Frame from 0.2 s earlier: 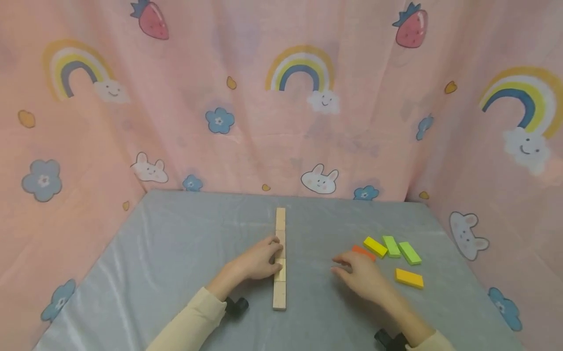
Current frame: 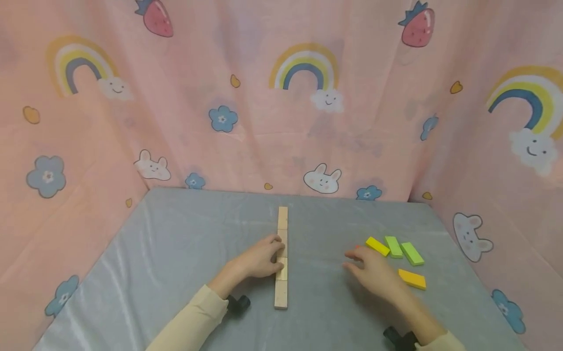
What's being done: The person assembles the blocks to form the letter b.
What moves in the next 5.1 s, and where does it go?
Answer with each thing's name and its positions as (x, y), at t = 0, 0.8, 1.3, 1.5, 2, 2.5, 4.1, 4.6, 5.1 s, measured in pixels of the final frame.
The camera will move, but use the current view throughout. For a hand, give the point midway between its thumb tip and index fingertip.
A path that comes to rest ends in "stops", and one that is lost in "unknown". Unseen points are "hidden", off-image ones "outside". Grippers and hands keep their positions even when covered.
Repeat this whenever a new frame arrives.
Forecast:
red-orange block: (366, 253) (365, 254) (364, 255) (364, 254) (352, 254) (335, 250) (299, 247) stops
right hand: (354, 259) (377, 254) (379, 257) (379, 257) (367, 255) (350, 250) (314, 246) (317, 245) (331, 250)

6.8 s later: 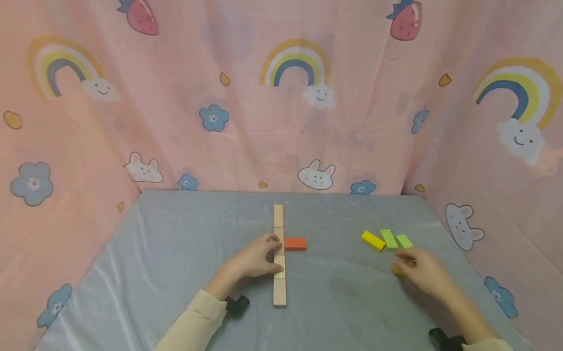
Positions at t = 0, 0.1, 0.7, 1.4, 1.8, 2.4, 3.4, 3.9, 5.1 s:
golden yellow block: (405, 270) (405, 270) (407, 270) (396, 267) (379, 263) (358, 255) (331, 249) (319, 246) (318, 249)
right hand: (404, 258) (409, 260) (416, 266) (406, 267) (389, 264) (369, 254) unknown

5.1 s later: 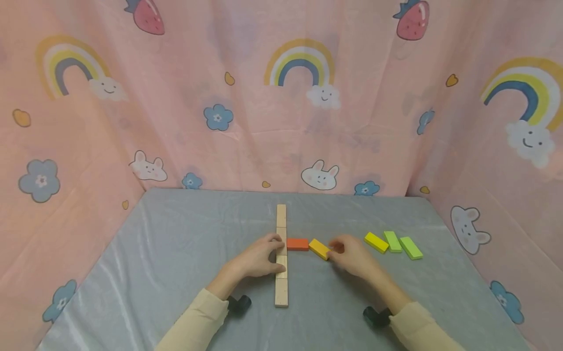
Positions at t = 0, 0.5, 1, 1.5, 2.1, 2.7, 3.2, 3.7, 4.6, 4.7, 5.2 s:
bright yellow block: (376, 242) (376, 242) (376, 242) (375, 241) (374, 242) (372, 244) (367, 247) (356, 253) (340, 265) (340, 266) (334, 271)
right hand: (340, 250) (355, 248) (377, 242) (388, 239) (388, 241) (380, 243) (374, 245) (362, 252) (348, 264) (346, 265) (341, 270)

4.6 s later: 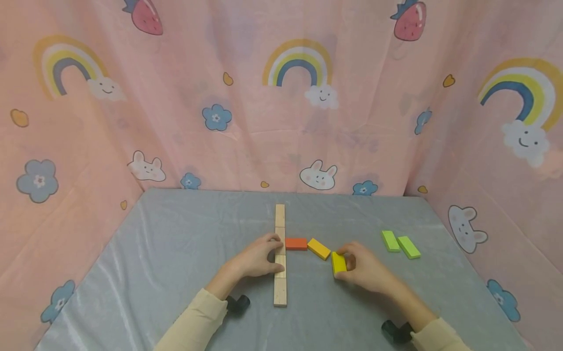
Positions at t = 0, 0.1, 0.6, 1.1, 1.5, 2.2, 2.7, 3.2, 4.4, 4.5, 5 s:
bright yellow block: (339, 264) (338, 265) (333, 270) stops
right hand: (346, 263) (345, 264) (340, 269) (337, 271) (338, 271) (340, 269) (355, 261) (366, 253) (394, 236) stops

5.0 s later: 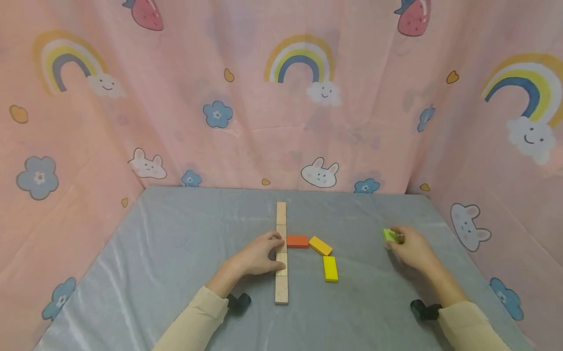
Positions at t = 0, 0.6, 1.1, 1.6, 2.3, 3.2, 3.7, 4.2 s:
lime green block: (391, 237) (388, 240) (386, 246) (380, 252) (364, 261) (341, 272) (332, 283) (329, 290)
right hand: (399, 234) (395, 238) (393, 244) (387, 251) (370, 260) (348, 272) (340, 282) (335, 291)

